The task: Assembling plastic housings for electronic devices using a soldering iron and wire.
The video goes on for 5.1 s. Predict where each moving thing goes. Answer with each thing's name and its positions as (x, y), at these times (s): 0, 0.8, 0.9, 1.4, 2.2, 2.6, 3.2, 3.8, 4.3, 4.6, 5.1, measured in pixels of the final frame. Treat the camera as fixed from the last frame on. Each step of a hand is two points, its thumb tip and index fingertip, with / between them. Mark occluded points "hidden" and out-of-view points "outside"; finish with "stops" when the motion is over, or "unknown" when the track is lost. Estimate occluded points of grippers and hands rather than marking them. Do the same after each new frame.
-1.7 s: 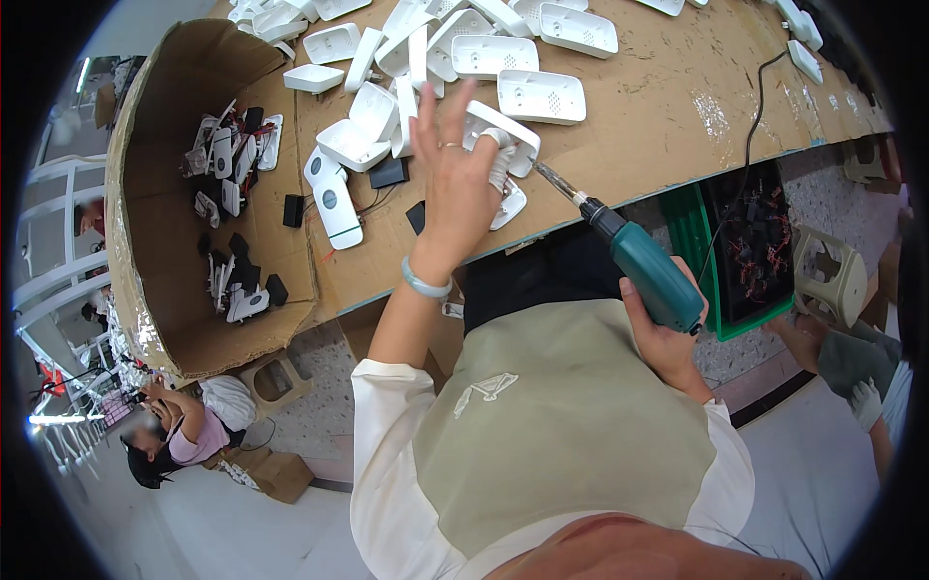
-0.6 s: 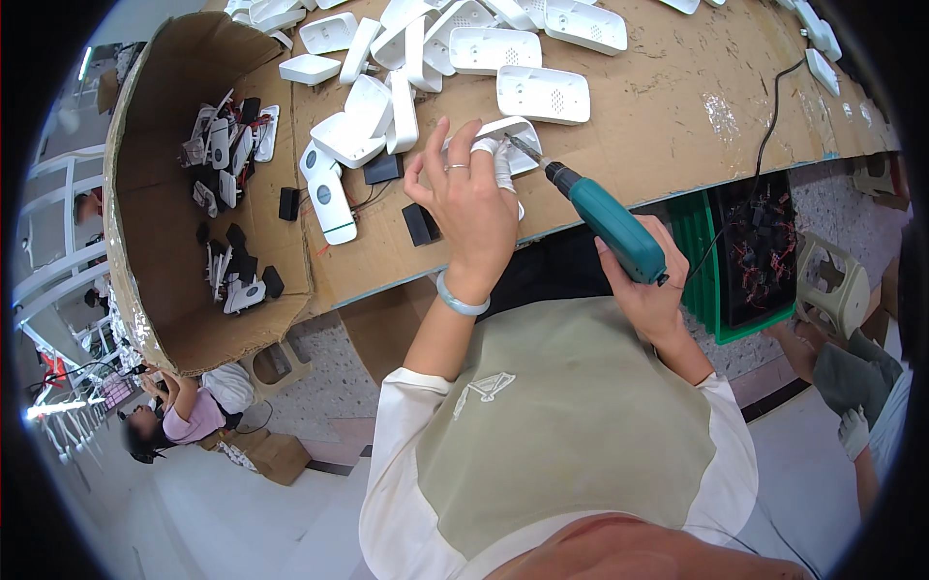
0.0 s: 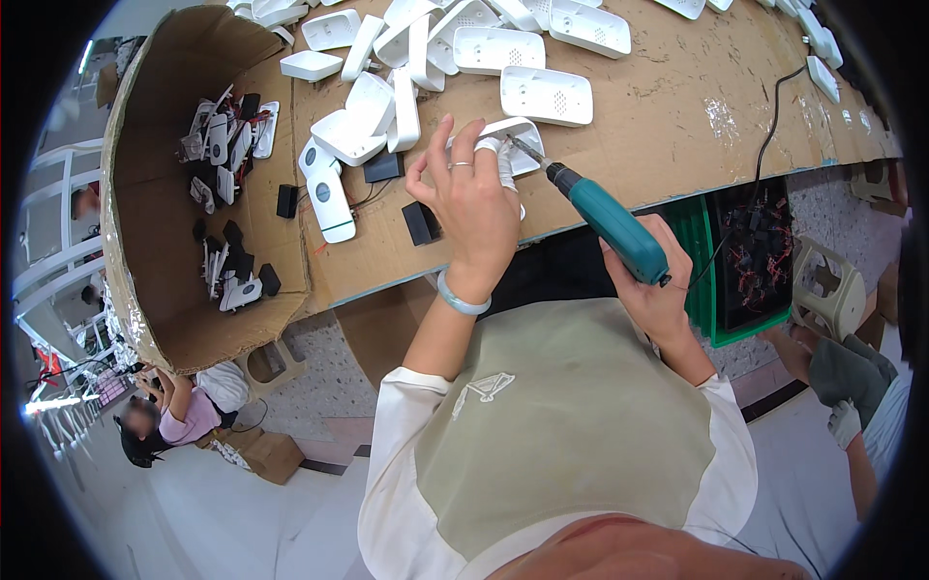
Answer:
teal soldering gun: (611, 223) (636, 231) (637, 232) (688, 239) (669, 243) (679, 227) (715, 222) (696, 210) (686, 220) (658, 237) (613, 236)
white plastic housing shell: (508, 146) (507, 147) (509, 147) (481, 186) (460, 296) hidden hidden hidden hidden hidden hidden
white faceplate with wired black speaker: (520, 212) (520, 212) (520, 212) (491, 241) (438, 307) hidden hidden hidden hidden hidden hidden
white plastic housing shell: (347, 139) (347, 139) (347, 139) (347, 139) (347, 139) (343, 139) (381, 186) (456, 183) (456, 183) (456, 183) (466, 167)
white faceplate with wired black speaker: (331, 207) (331, 207) (331, 207) (331, 207) (331, 207) (331, 207) (331, 207) (316, 215) (369, 218) (385, 225) (424, 216)
left hand: (484, 173)/(490, 165) (484, 174)/(491, 168) (485, 173)/(492, 167) (471, 197)/(457, 187) (470, 305)/(466, 307) (329, 176)/(324, 152) (426, 207)/(418, 201) (324, 223)/(288, 216) (416, 268)/(405, 235) (418, 255)/(420, 239) (462, 211)/(452, 202)
right hand: (609, 249)/(620, 231) (623, 252)/(636, 236) (622, 253)/(637, 236) (655, 258)/(670, 237) (630, 268)/(640, 241) (630, 251)/(645, 219) (668, 239)/(681, 216) (653, 230)/(660, 206) (639, 242)/(653, 213) (622, 258)/(635, 236) (603, 256)/(611, 240)

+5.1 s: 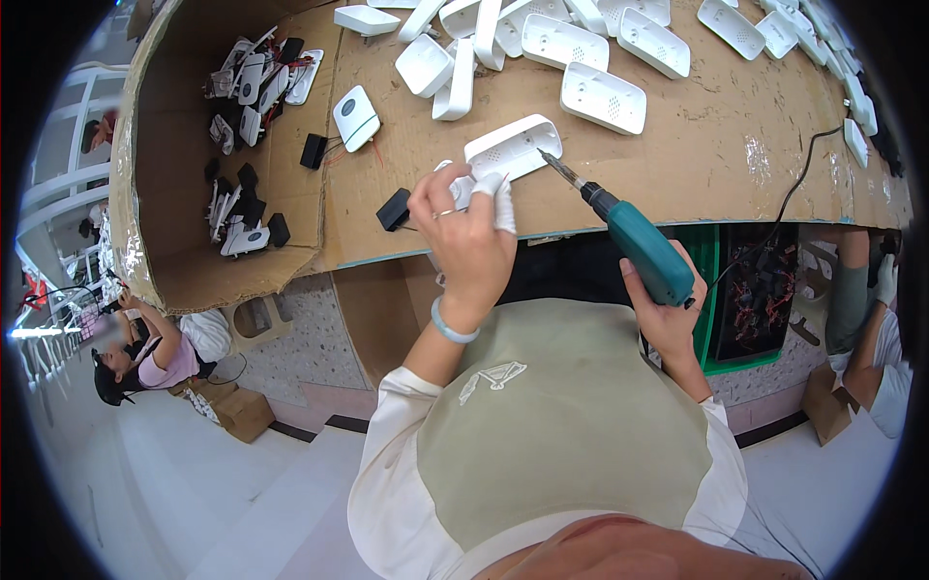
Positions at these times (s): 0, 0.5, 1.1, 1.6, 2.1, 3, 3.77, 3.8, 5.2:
teal soldering gun: (640, 245) (651, 234) (628, 225) (625, 224) (638, 229) (656, 243) (634, 221) (634, 221) (622, 207)
white faceplate with wired black speaker: (459, 190) hidden hidden hidden hidden (520, 203) hidden hidden hidden
left hand: (498, 192)/(490, 181) (519, 174)/(517, 167) (511, 172)/(510, 162) (510, 174)/(510, 161) (512, 171)/(509, 165) (515, 183)/(510, 180) (512, 155)/(505, 142) stops
right hand: (627, 263)/(638, 249) (634, 254)/(646, 240) (619, 243)/(633, 227) (622, 247)/(634, 234) (625, 252)/(639, 233) (639, 263)/(654, 246) (623, 242)/(638, 229) (622, 240)/(638, 227) (624, 235)/(635, 221)

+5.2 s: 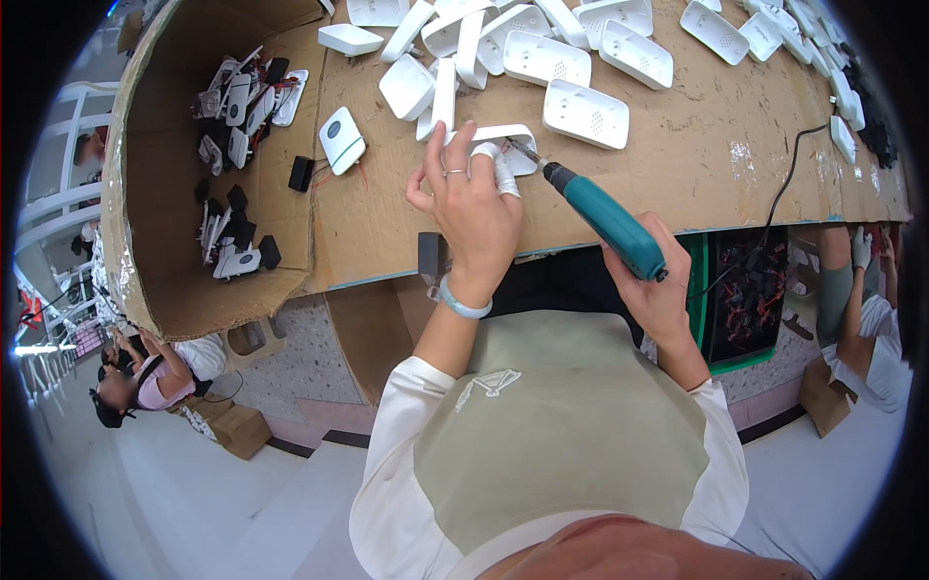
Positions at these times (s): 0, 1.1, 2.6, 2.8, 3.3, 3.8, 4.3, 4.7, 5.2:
teal soldering gun: (607, 222) (696, 249) (666, 240) (680, 253) (684, 249) (702, 254) (706, 252) (712, 261) (694, 248)
white plastic housing shell: (495, 151) (485, 230) hidden hidden hidden hidden hidden hidden hidden
white faceplate with wired black speaker: (341, 141) (341, 141) (341, 141) (337, 129) (372, 153) (372, 153) (372, 153) (372, 153) (402, 167)
white plastic housing shell: (406, 87) (406, 87) (406, 87) (406, 87) (401, 100) (484, 151) (505, 219) (519, 165) (519, 165)
white plastic housing shell: (440, 99) (440, 99) (440, 99) (440, 99) (448, 91) (519, 161) (493, 134) stops
left hand: (491, 175)/(491, 166) (483, 247)/(470, 226) (387, 199)/(334, 168) (361, 149)/(338, 142) (470, 135)/(450, 126) (505, 206)/(491, 191) (492, 259)/(500, 243) (463, 186)/(423, 152) (357, 165)/(348, 150)
right hand: (609, 248)/(620, 235) (660, 267)/(677, 240) (622, 269)/(642, 248) (645, 274)/(660, 247) (642, 268)/(660, 251) (664, 272)/(684, 243) (664, 269)/(682, 244) (666, 274)/(686, 249) (652, 267)/(669, 241)

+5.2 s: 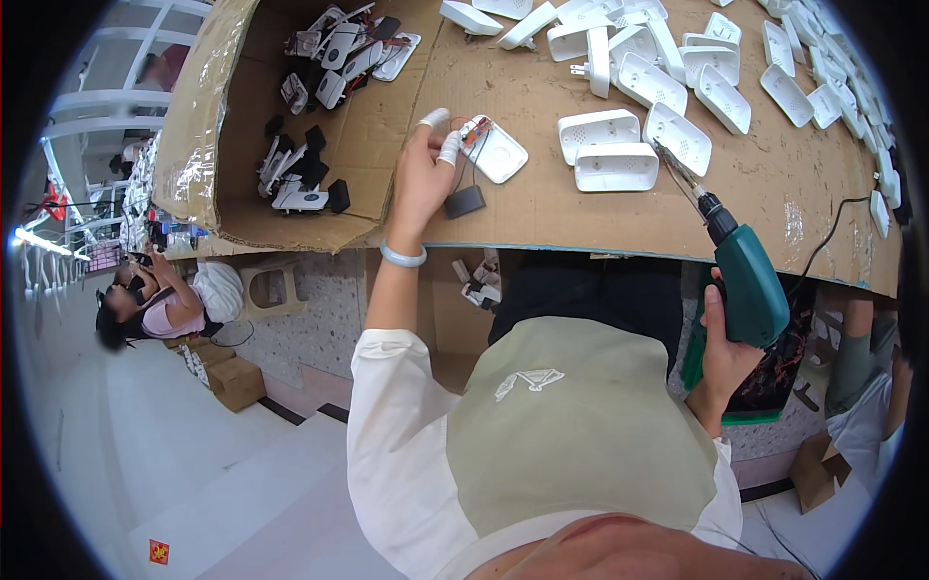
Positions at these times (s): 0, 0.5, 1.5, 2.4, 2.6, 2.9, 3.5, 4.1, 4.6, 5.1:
teal soldering gun: (748, 277) (740, 267) (739, 273) (678, 272) (674, 266) stops
white faceplate with wired black speaker: (493, 149) (490, 149) (507, 153) (517, 237) (524, 232) stops
left hand: (451, 136)/(443, 122) (463, 146)/(453, 148) (488, 114)/(467, 93) (579, 190)/(576, 178) (578, 187)/(578, 174) (578, 183)/(576, 173) (575, 189)/(572, 176) (576, 191)/(573, 176) (580, 188)/(576, 177) (584, 179)/(576, 176)
right hand: (709, 287)/(728, 267) (703, 280)/(718, 259) (703, 281)/(718, 272) (665, 287)/(680, 273) (662, 281)/(676, 269) (659, 277)/(674, 264) (660, 278)/(673, 265) (662, 282)/(675, 267) stops

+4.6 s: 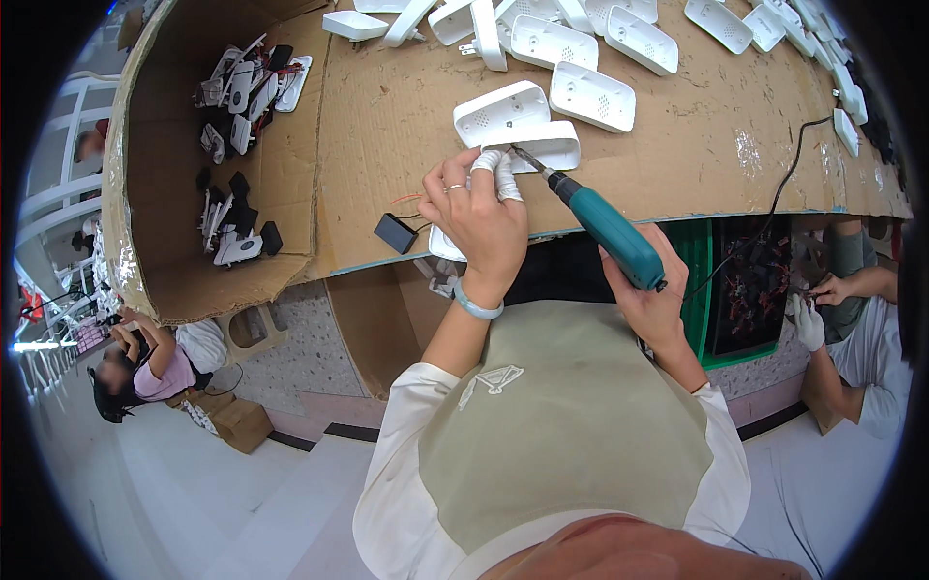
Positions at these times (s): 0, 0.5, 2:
teal soldering gun: (611, 232) (610, 231) (649, 252)
white faceplate with wired black speaker: (447, 235) (447, 235) (457, 216)
left hand: (499, 172)/(492, 162) (502, 162)/(491, 160) (437, 207)/(403, 195)
right hand: (608, 256)/(618, 237) (609, 256)/(617, 239) (629, 271)/(643, 255)

